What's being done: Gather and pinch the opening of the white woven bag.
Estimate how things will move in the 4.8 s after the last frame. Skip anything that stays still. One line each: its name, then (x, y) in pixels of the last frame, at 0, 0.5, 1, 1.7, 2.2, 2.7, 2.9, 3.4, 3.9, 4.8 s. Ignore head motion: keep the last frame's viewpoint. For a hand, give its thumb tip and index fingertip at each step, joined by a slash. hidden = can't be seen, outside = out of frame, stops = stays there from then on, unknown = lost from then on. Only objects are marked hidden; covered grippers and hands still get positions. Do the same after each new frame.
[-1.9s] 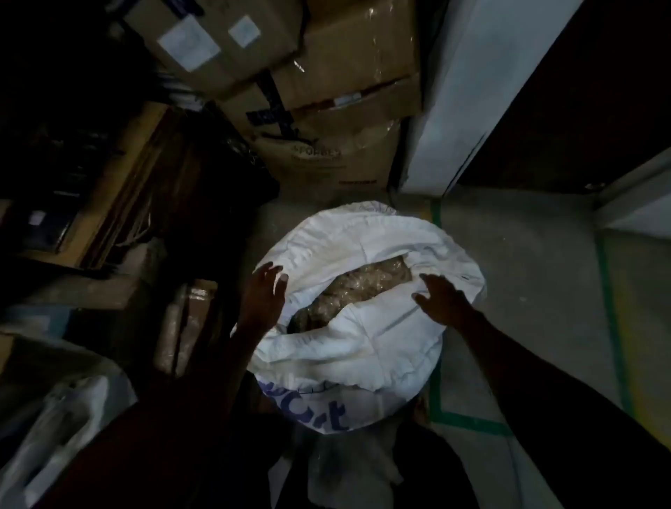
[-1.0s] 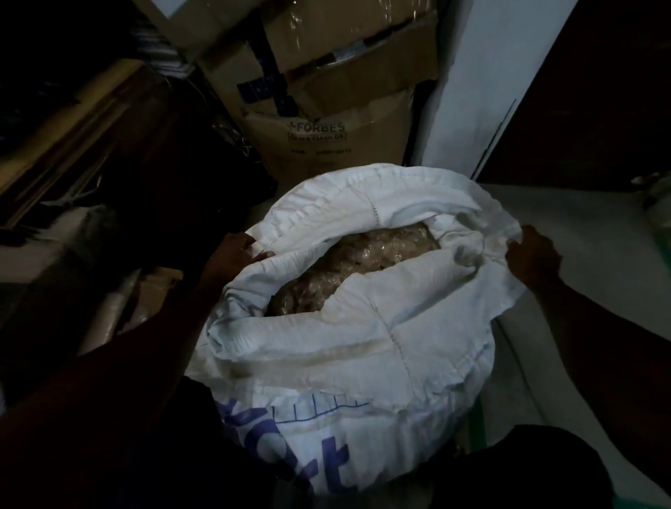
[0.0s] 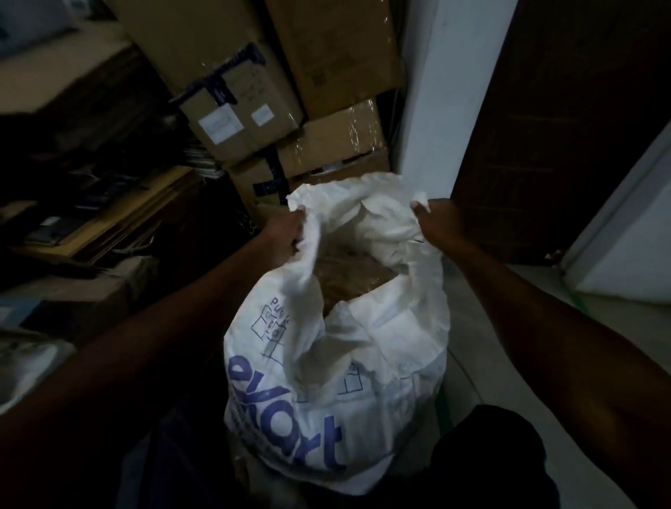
white woven ekart bag: (338, 341) (335, 353) (334, 357) (334, 349) stops
left hand: (302, 210)/(309, 225) (349, 198)/(362, 225) (362, 217)/(359, 213) (356, 227)/(356, 217) (349, 217)/(351, 220) (343, 223)/(356, 213) (375, 235)/(361, 199) (354, 218)/(352, 214) (330, 220)/(327, 212) (367, 197)/(363, 206)
right hand: (413, 203)/(419, 221) (353, 217)/(363, 237) (368, 262)/(362, 222) (382, 214)/(374, 205) (363, 232)/(372, 224) (395, 222)/(392, 218) (383, 217)/(375, 212) (363, 268)/(370, 245) (398, 214)/(396, 208) (368, 233)/(388, 217)

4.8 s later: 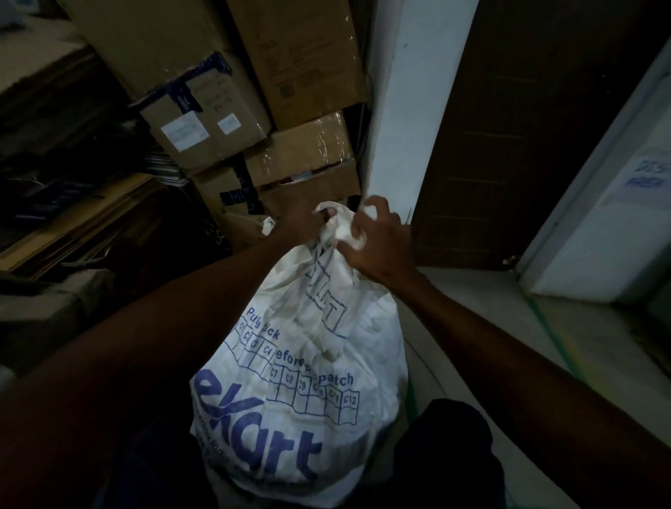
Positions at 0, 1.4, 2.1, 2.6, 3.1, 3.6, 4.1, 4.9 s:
left hand: (333, 208)/(330, 217) (319, 210)/(312, 205) (305, 207)/(306, 205) (317, 206)/(310, 212) (317, 206)/(308, 207) (313, 207)/(310, 211) (317, 206)/(312, 213) (342, 211)/(341, 228)
right hand: (335, 243)/(354, 228) (412, 251)/(411, 251) (402, 233)/(397, 225) (385, 284)/(377, 245) (416, 247)/(409, 239) (417, 229)/(411, 231) (408, 226)/(424, 213) (355, 208)/(362, 207)

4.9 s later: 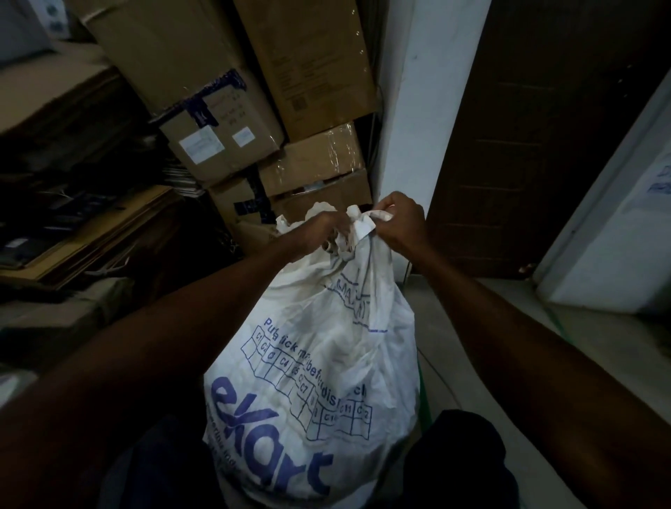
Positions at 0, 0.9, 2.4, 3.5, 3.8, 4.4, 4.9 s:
white woven ekart bag: (315, 367) (316, 371) (320, 377) (322, 371) (321, 367) (315, 350) (316, 354)
left hand: (353, 221)/(352, 237) (365, 230)/(359, 238) (358, 272)/(348, 229) (345, 247)/(353, 241) (347, 244)/(357, 235) (370, 248)/(348, 223) (355, 237)/(337, 227)
right hand: (366, 218)/(373, 217) (335, 279)/(365, 206) (338, 262)/(360, 253) (336, 275)/(364, 228) (342, 254)/(359, 246) (329, 217)/(337, 213) (316, 289)/(348, 243)

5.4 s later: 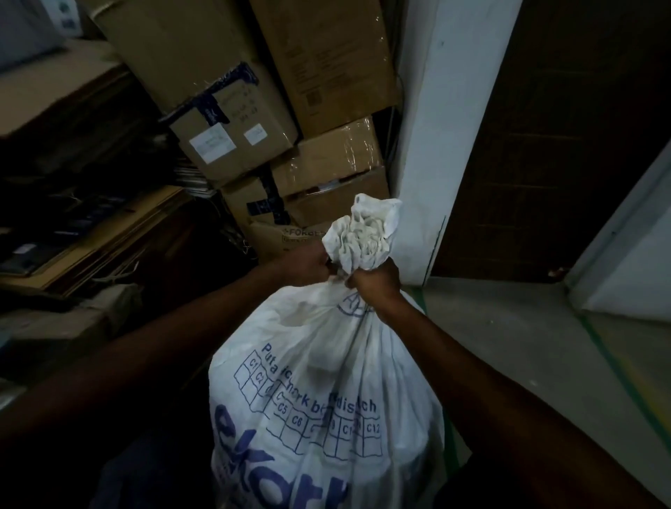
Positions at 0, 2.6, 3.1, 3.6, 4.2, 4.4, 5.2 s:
left hand: (342, 277)/(355, 248) (359, 308)/(334, 305) unknown
right hand: (345, 275)/(357, 255) (318, 347)/(336, 337) unknown

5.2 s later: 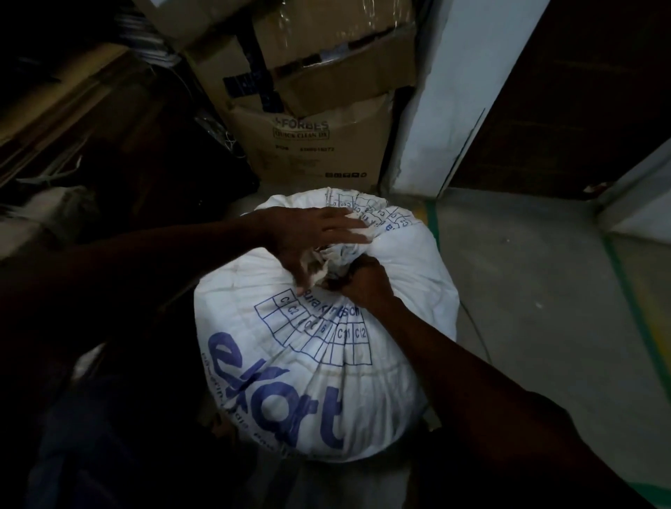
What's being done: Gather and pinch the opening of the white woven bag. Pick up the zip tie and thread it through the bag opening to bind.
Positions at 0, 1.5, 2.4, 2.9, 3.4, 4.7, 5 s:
white zip tie: hidden hidden outside hidden hidden (326, 310) (341, 297)
left hand: (310, 292)/(368, 232) (331, 265)/(312, 218) (124, 240)/(124, 220) unknown
right hand: (318, 285)/(338, 267) (313, 228)/(335, 226) (320, 255)/(337, 239) unknown

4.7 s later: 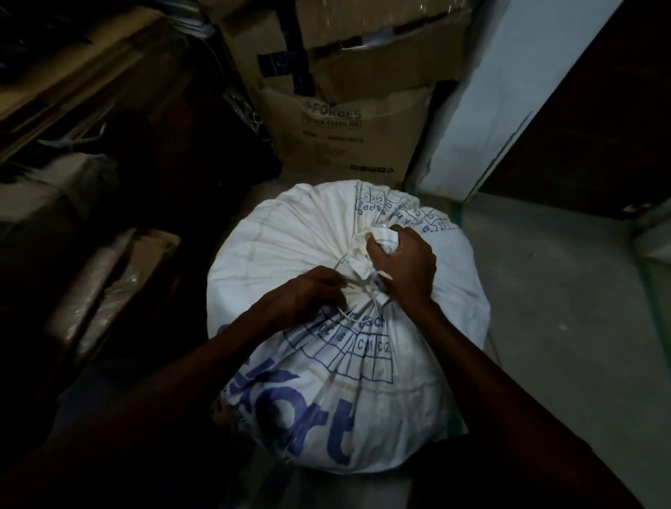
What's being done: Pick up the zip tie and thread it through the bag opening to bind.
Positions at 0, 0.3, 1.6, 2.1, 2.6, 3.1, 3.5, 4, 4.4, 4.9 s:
white zip tie: (351, 315) (369, 303) hidden hidden hidden (359, 328) (385, 298) (376, 297) (370, 297) (378, 297)
left hand: (332, 308)/(339, 299) (355, 287)/(340, 272) unknown
right hand: (371, 233)/(383, 240) (374, 231)/(384, 235) (310, 288)/(307, 268) unknown

